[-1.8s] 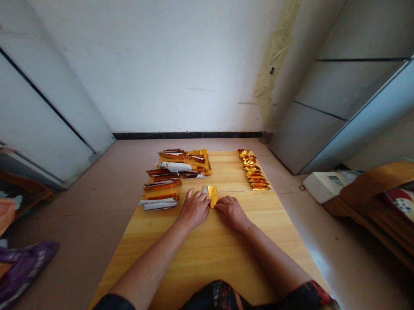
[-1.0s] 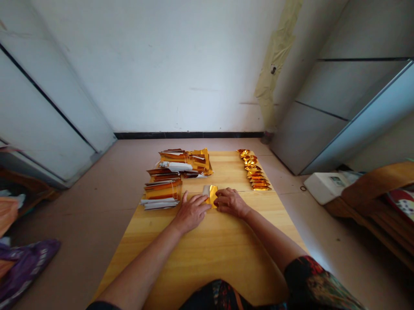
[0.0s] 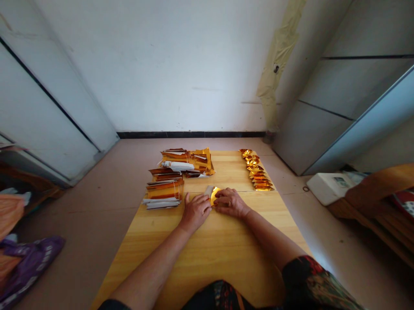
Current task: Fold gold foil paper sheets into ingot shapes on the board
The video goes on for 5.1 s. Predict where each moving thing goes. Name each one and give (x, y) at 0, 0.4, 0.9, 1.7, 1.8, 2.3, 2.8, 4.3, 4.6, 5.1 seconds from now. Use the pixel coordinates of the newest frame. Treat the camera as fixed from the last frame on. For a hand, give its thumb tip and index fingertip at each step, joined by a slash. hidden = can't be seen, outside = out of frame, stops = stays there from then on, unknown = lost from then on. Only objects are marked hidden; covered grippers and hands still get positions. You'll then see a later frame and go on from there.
left hand: (210, 207)/(211, 209) (207, 210)/(210, 209) (204, 213)/(210, 209) (205, 215)/(210, 210) (205, 216)/(210, 208) (203, 218)/(211, 210) (203, 218)/(211, 210) (203, 219)/(213, 210) (201, 218)/(212, 209) (200, 219)/(212, 209)
right hand: (216, 210)/(214, 204) (213, 203)/(213, 203) stops

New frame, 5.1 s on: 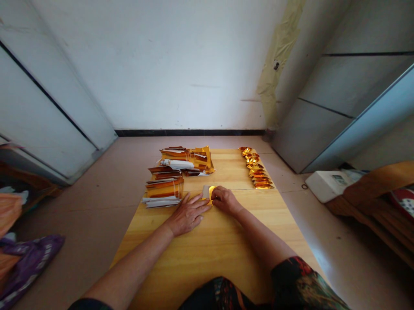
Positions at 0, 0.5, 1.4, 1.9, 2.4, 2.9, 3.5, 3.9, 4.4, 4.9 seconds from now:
left hand: (200, 217)/(212, 207) (200, 215)/(210, 205) (206, 213)/(212, 210) (210, 205)/(212, 204) (205, 203)/(208, 204) stops

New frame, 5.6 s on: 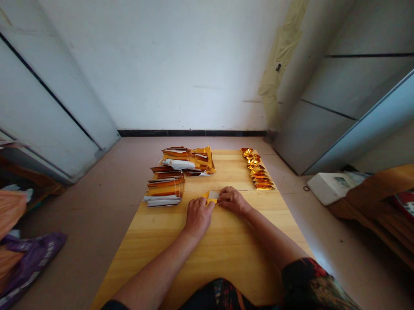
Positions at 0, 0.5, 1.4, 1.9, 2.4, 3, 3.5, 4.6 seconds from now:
left hand: (210, 207)/(211, 208) (209, 208)/(212, 208) (210, 208)/(214, 203) (212, 207)/(214, 204) (211, 207)/(213, 205) (202, 199)/(208, 201) (206, 202)/(209, 201) (207, 203)/(210, 201)
right hand: (219, 203)/(217, 203) (217, 199)/(218, 200) (219, 199)/(219, 199) (221, 198)/(219, 196) (222, 198)/(218, 194) (218, 207)/(217, 210) (215, 209)/(212, 204) (211, 203)/(211, 205)

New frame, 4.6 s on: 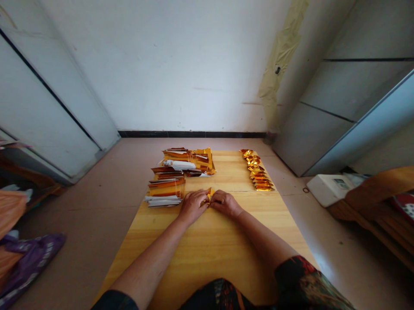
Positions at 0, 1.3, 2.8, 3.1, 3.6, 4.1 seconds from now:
left hand: (207, 204)/(210, 202) (206, 205)/(211, 204) (216, 213)/(216, 204) (217, 212)/(216, 203) (217, 214)/(216, 208) (201, 204)/(210, 199)
right hand: (211, 204)/(211, 206) (213, 200)/(214, 201) (219, 202)/(215, 205) (221, 205)/(214, 203) (218, 207)/(213, 206) (215, 211)/(214, 206)

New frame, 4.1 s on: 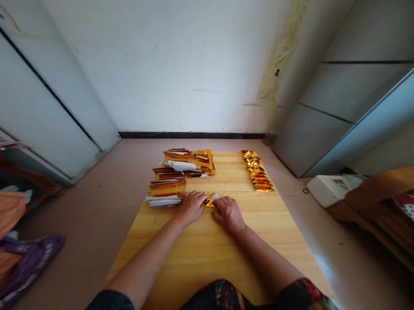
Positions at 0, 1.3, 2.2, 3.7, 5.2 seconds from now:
left hand: (201, 204)/(210, 199) (210, 203)/(213, 199) (206, 204)/(215, 199) (210, 201)/(214, 201) (207, 195)/(212, 188)
right hand: (215, 211)/(213, 206) (215, 203)/(218, 205) (218, 205)/(217, 206) (220, 201)/(221, 204) (224, 195)/(224, 194)

